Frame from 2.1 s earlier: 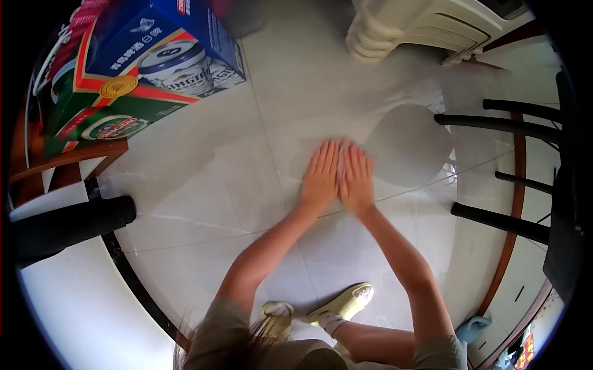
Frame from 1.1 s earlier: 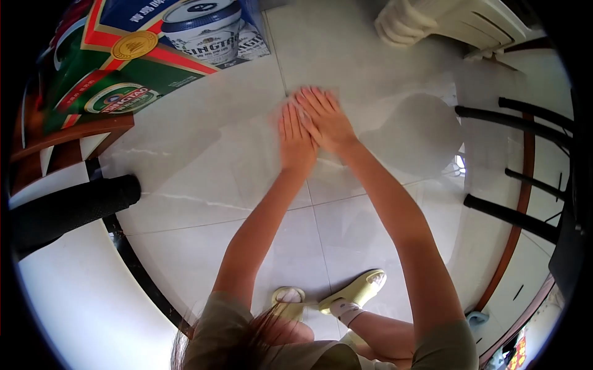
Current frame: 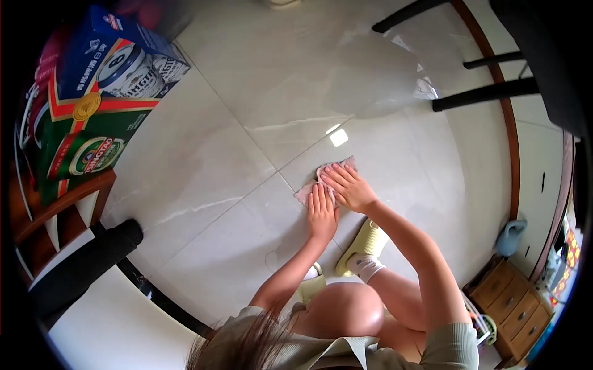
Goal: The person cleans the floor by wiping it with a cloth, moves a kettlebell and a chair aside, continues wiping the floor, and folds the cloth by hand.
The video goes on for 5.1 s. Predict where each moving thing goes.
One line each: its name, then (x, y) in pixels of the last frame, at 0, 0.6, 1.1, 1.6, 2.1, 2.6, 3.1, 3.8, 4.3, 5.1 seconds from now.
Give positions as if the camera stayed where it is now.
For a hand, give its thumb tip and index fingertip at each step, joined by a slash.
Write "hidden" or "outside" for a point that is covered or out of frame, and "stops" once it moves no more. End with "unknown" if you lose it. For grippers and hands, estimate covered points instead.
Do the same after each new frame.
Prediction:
pink cleaning cloth: (324, 182) (338, 180) (326, 174) (363, 162) (350, 175) (391, 209) (319, 184) (355, 219) (382, 231) (364, 222)
left hand: (339, 207)/(324, 187) (327, 202)/(320, 183) (322, 197)/(312, 179) (356, 182)/(354, 161) (342, 195)/(338, 174) (380, 223)/(389, 205) (311, 203)/(305, 184) (347, 238)/(347, 221) (370, 252)/(376, 234) (353, 239)/(351, 223)
right hand: (332, 191)/(321, 173) (321, 191)/(332, 168) (319, 177)/(328, 151) (365, 161)/(371, 138) (350, 176)/(359, 153) (392, 208)/(407, 196) (311, 183)/(322, 159) (353, 221)/(361, 201) (382, 235)/(389, 217) (357, 223)/(367, 204)

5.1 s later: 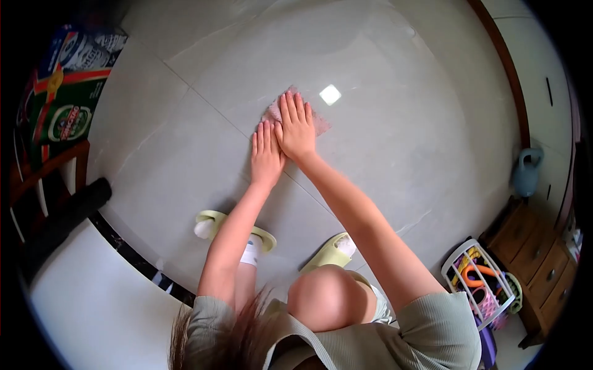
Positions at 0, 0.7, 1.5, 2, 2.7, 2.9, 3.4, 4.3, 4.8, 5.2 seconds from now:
pink cleaning cloth: (290, 120) (313, 150) (314, 157) (336, 182) (370, 169) (376, 178) (333, 175) (313, 168) (373, 143) (392, 183)
left hand: (285, 147)/(273, 124) (308, 181)/(296, 158) (318, 186)/(304, 161) (336, 207)/(328, 184) (359, 196)/(356, 172) (358, 208)/(360, 184) (330, 207)/(324, 185) (319, 202)/(312, 186) (353, 174)/(357, 149) (370, 191)/(380, 171)
right hand: (278, 121)/(285, 96) (304, 158)/(302, 133) (306, 165)/(302, 141) (332, 190)/(331, 167) (365, 165)/(376, 145) (368, 178)/(381, 160) (327, 182)/(331, 158) (303, 177)/(299, 156) (367, 136)/(379, 118) (384, 180)/(404, 168)

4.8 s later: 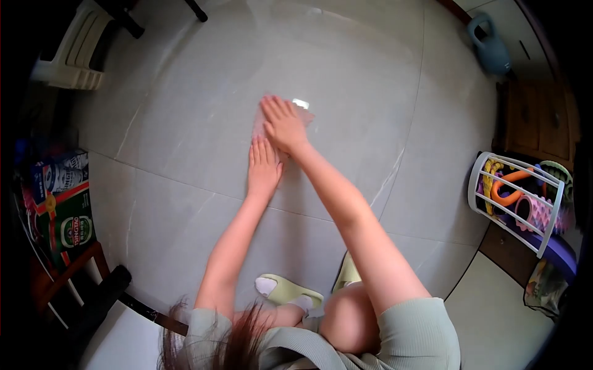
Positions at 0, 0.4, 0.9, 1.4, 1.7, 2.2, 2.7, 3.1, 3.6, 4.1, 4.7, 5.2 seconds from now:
pink cleaning cloth: (276, 124) (324, 148) (331, 92) (347, 172) (349, 129) (402, 106) (407, 146) (405, 89) (431, 130) (437, 123) (417, 172) (450, 130)
left hand: (281, 163)/(264, 139) (309, 168)/(303, 144) (324, 111)/(318, 87) (338, 181)/(347, 159) (339, 142)/(334, 119) (389, 114)/(400, 96) (400, 153)/(404, 134) (404, 106)/(400, 84) (425, 134)/(432, 119) (428, 137)/(434, 118) (406, 179)/(415, 163) (441, 134)/(447, 119)
right hand: (266, 122)/(264, 100) (313, 150)/(326, 125) (327, 89)/(329, 70) (346, 175)/(355, 155) (342, 128)/(347, 108) (400, 103)/(413, 87) (405, 141)/(413, 125) (396, 83)/(403, 61) (432, 126)/(445, 122) (437, 120)/(446, 107) (418, 170)/(427, 159) (451, 125)/(463, 122)

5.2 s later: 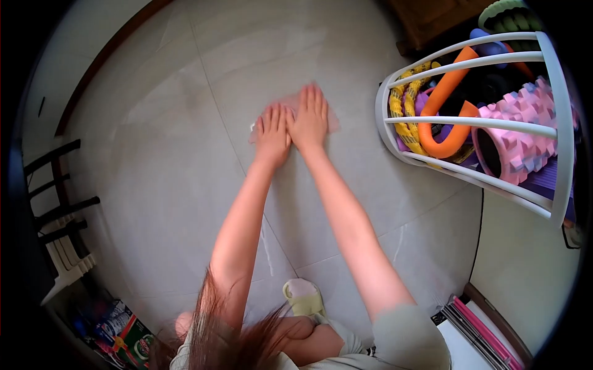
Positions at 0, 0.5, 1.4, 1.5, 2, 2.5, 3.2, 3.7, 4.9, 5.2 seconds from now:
pink cleaning cloth: (295, 116) (313, 175) (332, 175) (327, 153) (266, 175) (281, 227) (233, 273) (203, 233) (223, 272) (223, 273)
left hand: (289, 130)/(283, 107) (305, 189)/(308, 165) (329, 174)/(344, 158) (322, 150)/(334, 131) (261, 180)/(255, 156) (273, 227)/(277, 207) (229, 274)/(220, 260) (215, 239)/(194, 227) (225, 282)/(215, 269) (222, 281)/(214, 268)
right hand: (290, 110)/(305, 87) (310, 176)/(319, 153) (322, 192)/(338, 172) (315, 168)/(330, 147) (277, 187)/(267, 166) (284, 241)/(285, 216) (239, 287)/(230, 268) (211, 233)/(198, 225) (235, 280)/(222, 266) (226, 281)/(220, 264)

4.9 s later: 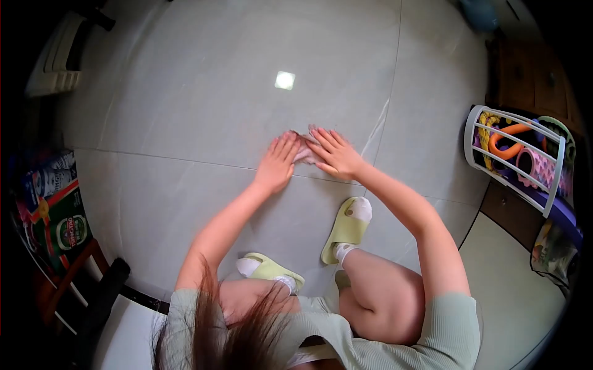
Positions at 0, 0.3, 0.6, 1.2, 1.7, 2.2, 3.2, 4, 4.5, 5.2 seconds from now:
pink cleaning cloth: (305, 149) (303, 150) (265, 143) (301, 168) (306, 169) (290, 156) (314, 88) (325, 141) (315, 160) (331, 162)
left hand: (292, 164)/(297, 140) (290, 160)/(297, 139) (256, 143)/(258, 121) (300, 194)/(292, 168) (305, 193)/(300, 168) (296, 178)/(285, 156) (321, 121)/(311, 95) (322, 179)/(323, 153) (273, 156)/(281, 141) (263, 160)/(273, 148)
right hand: (318, 164)/(310, 141) (295, 162)/(307, 138) (255, 154)/(269, 130) (299, 186)/(296, 163) (307, 186)/(302, 163) (291, 174)/(286, 153) (311, 92)/(312, 85) (329, 150)/(330, 141) (305, 176)/(309, 150) (334, 158)/(332, 150)

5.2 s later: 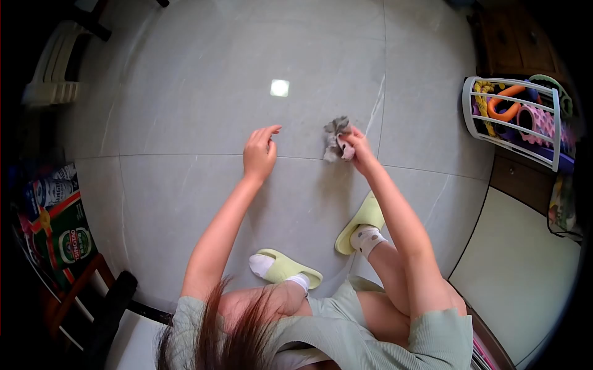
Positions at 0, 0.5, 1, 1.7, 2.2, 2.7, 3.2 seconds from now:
pink cleaning cloth: (337, 140) (349, 133) (287, 106) (317, 137) (323, 155) (319, 163) (335, 180)
left hand: (268, 141)/(277, 128) (341, 126)/(351, 115) (279, 103)/(282, 99) (314, 152)/(310, 153) (316, 150)/(318, 147) (294, 138)/(296, 135) (293, 149)/(298, 146)
right hand: (340, 135)/(336, 128) (350, 138)/(349, 130) (295, 111)/(289, 104) (324, 148)/(315, 136) (314, 161)/(327, 144) (323, 168)/(320, 156) (335, 182)/(340, 182)

